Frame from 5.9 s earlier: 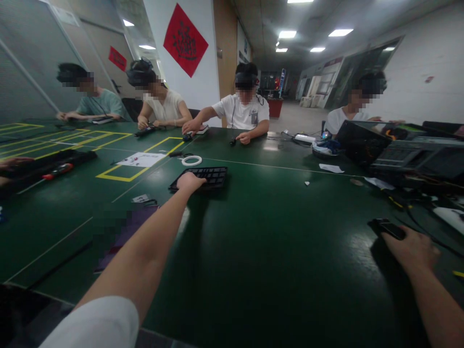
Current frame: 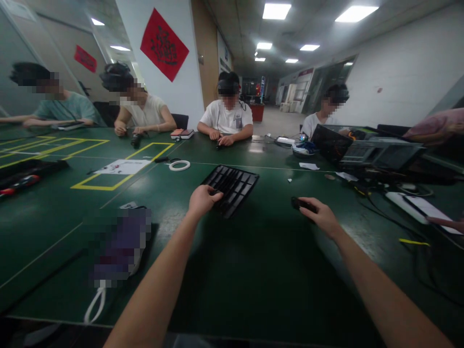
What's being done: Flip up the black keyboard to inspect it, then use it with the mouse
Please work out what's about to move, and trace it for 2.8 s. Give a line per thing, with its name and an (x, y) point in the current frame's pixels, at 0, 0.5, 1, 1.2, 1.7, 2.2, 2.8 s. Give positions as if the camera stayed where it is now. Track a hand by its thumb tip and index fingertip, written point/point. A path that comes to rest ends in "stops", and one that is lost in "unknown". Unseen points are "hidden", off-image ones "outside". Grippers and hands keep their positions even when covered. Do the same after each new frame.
black keyboard: (229, 189) (190, 186) stops
black mouse: (302, 204) (351, 216) (352, 216) (351, 216) (352, 217) (288, 206) hidden
left hand: (221, 195)/(215, 195) (194, 188)/(183, 189) (220, 187)/(217, 187) (249, 208)/(251, 209) (255, 219)/(251, 207) (251, 216)/(246, 220) (202, 183)/(201, 187)
right hand: (300, 209)/(299, 201) (347, 214)/(356, 212) (349, 215)/(362, 211) (348, 217)/(360, 212) (351, 218)/(362, 213) (288, 211)/(291, 200) unknown

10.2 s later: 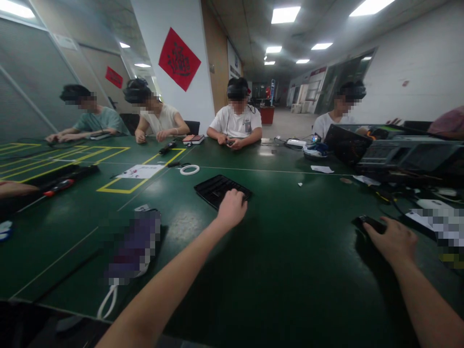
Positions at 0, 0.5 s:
left hand: (245, 202)/(243, 198) (267, 227)/(271, 219)

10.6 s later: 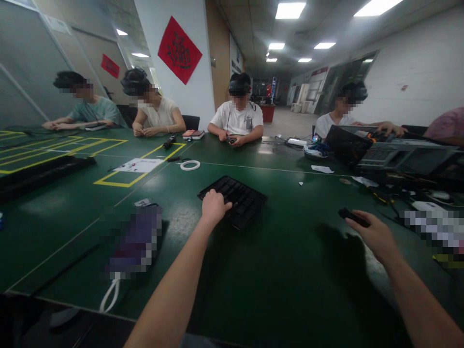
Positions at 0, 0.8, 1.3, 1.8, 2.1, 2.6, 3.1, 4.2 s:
black keyboard: (233, 201) (288, 217) (283, 215) (287, 216) (287, 216) (286, 217) stops
left hand: (230, 203)/(223, 201) (268, 218)/(264, 212) (236, 206)/(233, 196) (259, 202)/(259, 203) (262, 208)/(263, 209) (262, 214)/(264, 219) (263, 214)/(267, 212) (244, 200)/(245, 200)
right hand: (348, 218)/(353, 214) (277, 219)/(275, 210) (279, 216)/(276, 204) (280, 212)/(272, 203) (280, 215)/(277, 202) (279, 218)/(275, 205) stops

